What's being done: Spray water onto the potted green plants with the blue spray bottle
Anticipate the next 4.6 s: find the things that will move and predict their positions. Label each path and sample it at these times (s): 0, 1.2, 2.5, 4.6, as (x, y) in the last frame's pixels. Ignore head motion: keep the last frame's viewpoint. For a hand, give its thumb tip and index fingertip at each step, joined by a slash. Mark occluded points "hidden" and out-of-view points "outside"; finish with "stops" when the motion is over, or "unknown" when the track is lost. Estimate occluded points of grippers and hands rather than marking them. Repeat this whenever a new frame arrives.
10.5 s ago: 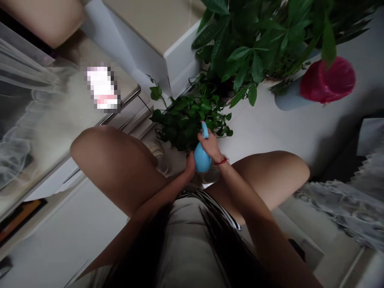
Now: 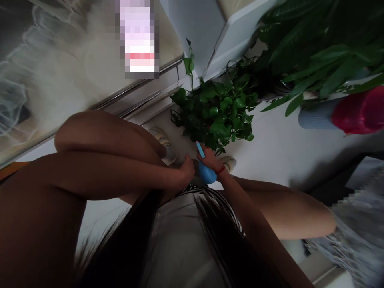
blue spray bottle: (206, 170) (217, 181) (233, 169) (212, 164)
left hand: (188, 181)/(193, 175) (193, 168)/(191, 168) (193, 161)/(189, 160) (208, 177)/(206, 159)
right hand: (197, 155)/(197, 154) (213, 162)/(212, 163) (241, 152)/(238, 154) (221, 149)/(216, 146)

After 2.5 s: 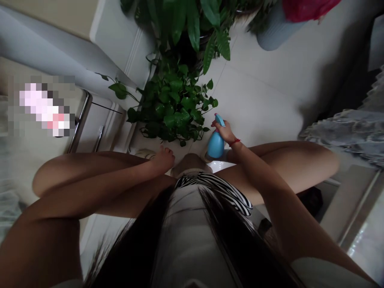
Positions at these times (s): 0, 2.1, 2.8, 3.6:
blue spray bottle: (217, 142) (192, 151) (190, 152) (195, 145)
left hand: (169, 161)/(169, 161) (197, 164)/(188, 150) unknown
right hand: (212, 122)/(212, 126) (184, 135)/(183, 135) (180, 136)/(183, 135) (180, 125)/(188, 130)

